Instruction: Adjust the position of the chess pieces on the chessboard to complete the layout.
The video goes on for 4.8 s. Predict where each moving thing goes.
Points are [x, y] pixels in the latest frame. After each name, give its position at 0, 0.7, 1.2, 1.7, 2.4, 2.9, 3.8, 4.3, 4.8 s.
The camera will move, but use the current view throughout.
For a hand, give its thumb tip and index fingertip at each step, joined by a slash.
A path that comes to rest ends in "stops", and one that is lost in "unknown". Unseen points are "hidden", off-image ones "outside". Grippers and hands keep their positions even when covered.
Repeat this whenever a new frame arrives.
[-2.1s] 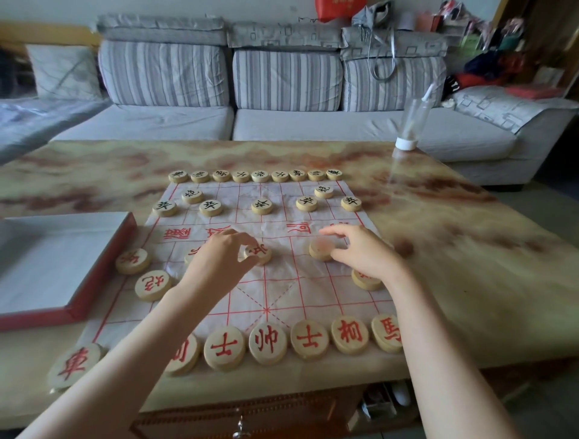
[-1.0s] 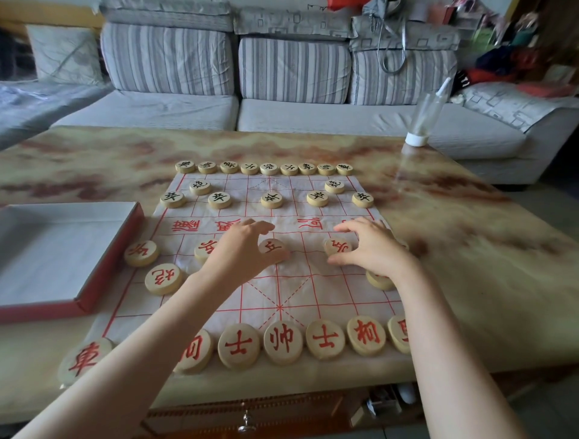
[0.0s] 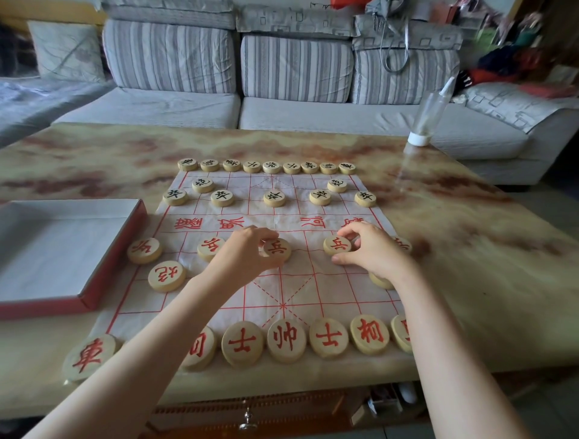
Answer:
left hand: [284, 254]/[279, 229] [284, 254]/[280, 226] [254, 249]/[254, 227] [167, 267]/[176, 240] [183, 282]/[185, 256] [178, 291]/[189, 255] [180, 290]/[186, 255] [179, 287]/[180, 255] [179, 289]/[178, 253]
right hand: [330, 259]/[336, 233] [330, 261]/[336, 236] [276, 247]/[280, 228] [203, 250]/[221, 232] [199, 257]/[208, 231] [186, 253]/[214, 229] [199, 258]/[204, 231] stops

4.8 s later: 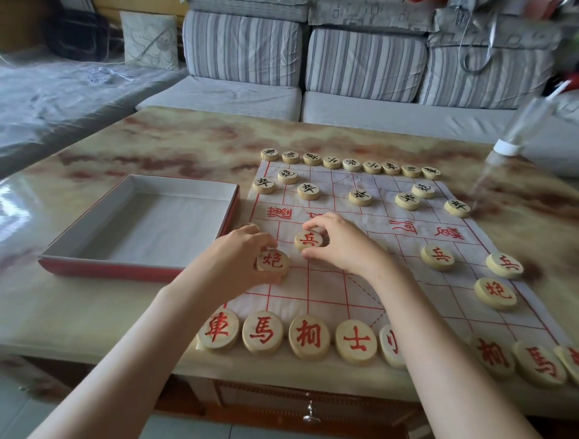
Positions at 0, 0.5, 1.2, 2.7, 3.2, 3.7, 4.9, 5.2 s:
left hand: [284, 277]/[280, 241] [215, 206]/[223, 197] [211, 208]/[222, 200] [229, 211]/[238, 206] [254, 190]/[264, 181] [269, 190]/[272, 177] [271, 187]/[268, 172] [272, 188]/[268, 178]
right hand: [299, 250]/[300, 222] [246, 237]/[266, 214] [239, 243]/[243, 211] [279, 211]/[275, 200] [315, 201]/[314, 190] [294, 187]/[317, 182] [304, 194]/[309, 179] [306, 194]/[306, 178]

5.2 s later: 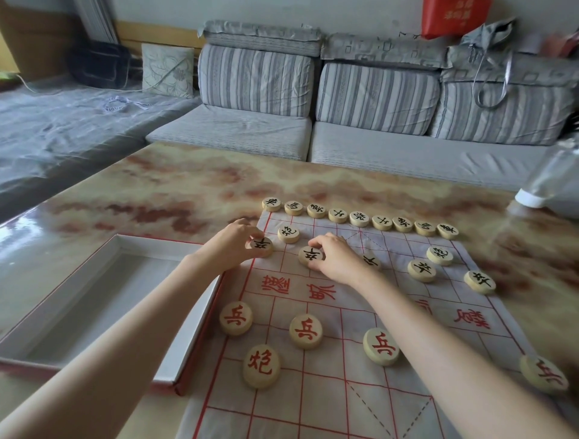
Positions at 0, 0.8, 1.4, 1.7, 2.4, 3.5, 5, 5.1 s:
left hand: [269, 251]/[265, 237] [307, 255]/[312, 240] [365, 263]/[385, 252] [376, 268]/[378, 250] [379, 270]/[377, 245] [393, 246]/[392, 230] [445, 262]/[443, 243] [448, 261]/[437, 244]
right hand: [306, 259]/[308, 238] [371, 264]/[368, 244] [429, 279]/[407, 259] [411, 274]/[421, 264] [414, 276]/[431, 257] [477, 281]/[478, 264] [477, 292]/[468, 265] [478, 294]/[468, 263]

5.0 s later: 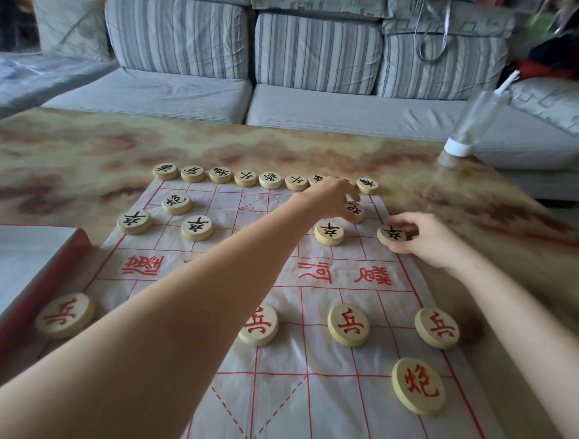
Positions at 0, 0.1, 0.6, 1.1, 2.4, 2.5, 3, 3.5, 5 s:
left hand: [357, 218]/[357, 198] [360, 217]/[352, 200] [353, 220]/[349, 199] [360, 219]/[349, 200] [308, 191]/[306, 182] [288, 187]/[289, 179] [153, 176]/[164, 170] [168, 172]/[164, 153] [176, 175]/[160, 164]
right hand: [388, 247]/[381, 219] [388, 249]/[380, 217] [383, 246]/[385, 218] [382, 245]/[386, 218] [382, 242]/[388, 214] [380, 227]/[387, 206] [198, 189]/[208, 182] [153, 203]/[195, 188] [162, 211]/[181, 188]

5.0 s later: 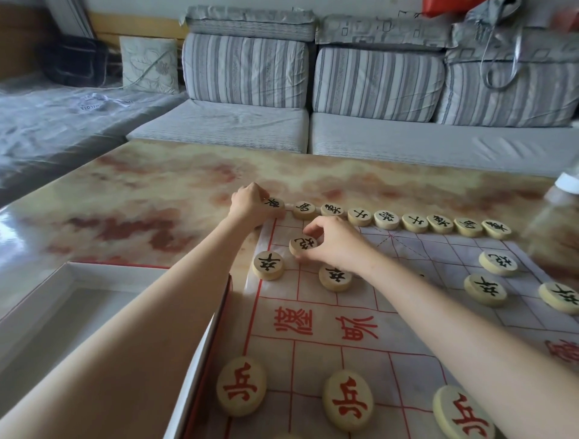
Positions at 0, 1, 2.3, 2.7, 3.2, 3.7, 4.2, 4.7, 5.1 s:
left hand: [290, 212]/[267, 198] [280, 213]/[275, 194] [313, 212]/[315, 194] [319, 211]/[310, 196] [303, 211]/[316, 201] [320, 213]/[318, 191] [317, 212]/[309, 197] stops
right hand: [292, 253]/[302, 227] [296, 253]/[300, 227] [318, 210]/[331, 203] [340, 213]/[322, 196] [325, 215]/[330, 199] [320, 216]/[330, 191] [322, 215]/[332, 200] stops

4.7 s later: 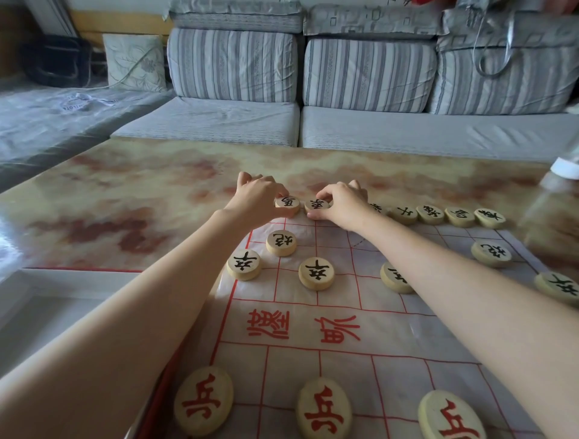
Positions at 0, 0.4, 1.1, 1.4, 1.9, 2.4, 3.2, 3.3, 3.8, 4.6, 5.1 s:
left hand: [300, 207]/[288, 192] [299, 208]/[289, 193] [299, 195]/[295, 180] [332, 206]/[342, 188] [337, 207]/[357, 194] [362, 212]/[345, 198] [357, 211]/[348, 196] [356, 211]/[348, 196] [356, 212]/[348, 196] [411, 209]/[421, 196] [423, 211]/[410, 198]
right hand: [303, 210]/[315, 194] [303, 211]/[316, 193] [336, 202]/[339, 185] [386, 219]/[376, 198] [371, 218]/[364, 196] [363, 212]/[367, 198] [360, 217]/[364, 199] [360, 216]/[364, 199] [361, 219]/[366, 195] [435, 219]/[421, 197] [417, 217]/[416, 192]

